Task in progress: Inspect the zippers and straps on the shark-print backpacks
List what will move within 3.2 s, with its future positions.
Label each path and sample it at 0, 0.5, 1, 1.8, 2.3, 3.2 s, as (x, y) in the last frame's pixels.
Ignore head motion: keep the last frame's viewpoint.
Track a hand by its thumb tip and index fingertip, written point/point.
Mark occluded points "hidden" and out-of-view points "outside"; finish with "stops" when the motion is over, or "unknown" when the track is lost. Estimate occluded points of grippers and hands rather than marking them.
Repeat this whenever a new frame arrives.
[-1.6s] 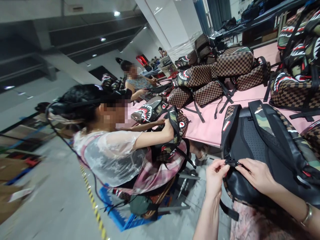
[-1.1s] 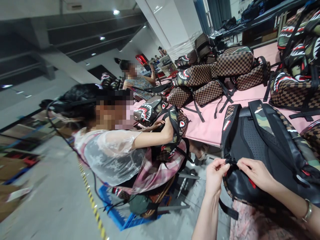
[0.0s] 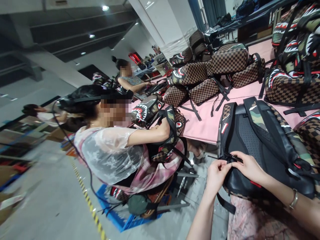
thread snips with red ribbon: (237, 159) (235, 160) (235, 160) (239, 165) (234, 167) (239, 159)
left hand: (230, 164)/(229, 166) (226, 166)/(227, 166) (225, 166)/(225, 164) (221, 166)/(221, 165) (222, 163)/(223, 166) (221, 163)/(222, 163)
right hand: (233, 161)/(230, 155) (231, 163)/(231, 162) (231, 163)/(229, 160) (236, 167)/(235, 168) (235, 168)/(235, 170) (231, 160)/(231, 159)

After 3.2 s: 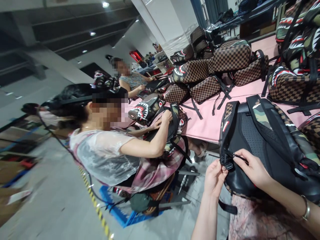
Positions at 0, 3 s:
checkered shark-print backpack: (267, 149) (265, 156)
thread snips with red ribbon: (241, 159) outside
left hand: (223, 163)/(224, 162) (258, 159)/(261, 158)
right hand: (233, 159)/(232, 159) (311, 183)/(308, 172)

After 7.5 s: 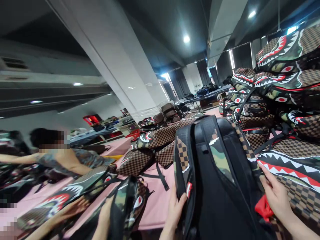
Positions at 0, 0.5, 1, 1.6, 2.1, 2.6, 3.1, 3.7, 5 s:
checkered shark-print backpack: (218, 183) (222, 171) (222, 172) (218, 176) (217, 177) (219, 184) (226, 182) (223, 186) (213, 172)
thread snips with red ribbon: (264, 177) hidden hidden (235, 193) (231, 184) (246, 169) (236, 154) (237, 143) (238, 138)
left hand: (185, 190)/(180, 179) (211, 178)/(210, 175) (224, 178)/(225, 181) (222, 176)/(224, 178) (223, 178)/(226, 181) (207, 162)/(207, 159) (208, 134)/(207, 139) (202, 130)/(207, 146) (183, 160)/(178, 149)
right hand: (260, 180)/(258, 166) (261, 213)/(249, 192) (266, 211)/(251, 193) (240, 198)/(239, 212) (234, 186)/(236, 201) (243, 171)/(240, 170) (230, 152)/(231, 154) (229, 141)/(232, 146) (232, 138)/(234, 133)

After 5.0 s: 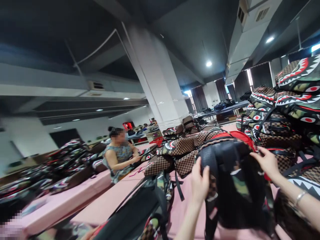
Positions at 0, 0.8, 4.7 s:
checkered shark-print backpack: (234, 183) (222, 190) (230, 158)
checkered shark-print backpack: (302, 200) (302, 200) outside
thread snips with red ribbon: (259, 153) (236, 165) outside
left hand: (208, 167)/(204, 156) (192, 177)/(202, 183) (289, 195)/(286, 188)
right hand: (253, 152)/(255, 148) (236, 168)/(230, 157) outside

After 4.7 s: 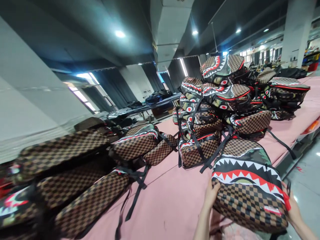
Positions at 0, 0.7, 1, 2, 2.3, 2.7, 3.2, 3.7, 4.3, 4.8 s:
checkered shark-print backpack: (247, 183) outside outside outside outside outside outside outside (194, 235) (193, 237)
thread snips with red ribbon: (289, 190) (233, 177) (247, 188) (246, 203) (250, 217) (248, 229) (247, 217) (236, 198) (247, 233) (242, 235)
right hand: (284, 189)/(279, 183) (228, 176)/(226, 181) (243, 189)/(246, 189) (243, 204)/(244, 208) (251, 221)/(249, 217) (250, 231)/(254, 235) (246, 218)/(245, 217) (232, 204)/(229, 199) (245, 233)/outside (238, 237)/outside

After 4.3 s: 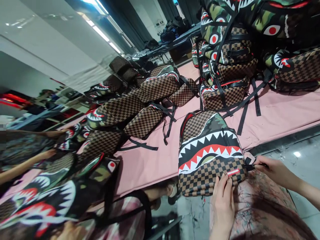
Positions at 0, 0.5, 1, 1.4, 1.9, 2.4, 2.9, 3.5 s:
thread snips with red ribbon: (258, 165) (252, 165) (253, 164) (247, 166) (239, 166) (248, 169) (248, 168) (239, 174)
right hand: (256, 165)/(259, 170) (248, 165)/(251, 168) (248, 165)/(253, 169) (244, 167)/(247, 170) (236, 168)/(240, 172) (250, 170)/(249, 170) (251, 172)/(249, 174) (243, 173)/(245, 177)

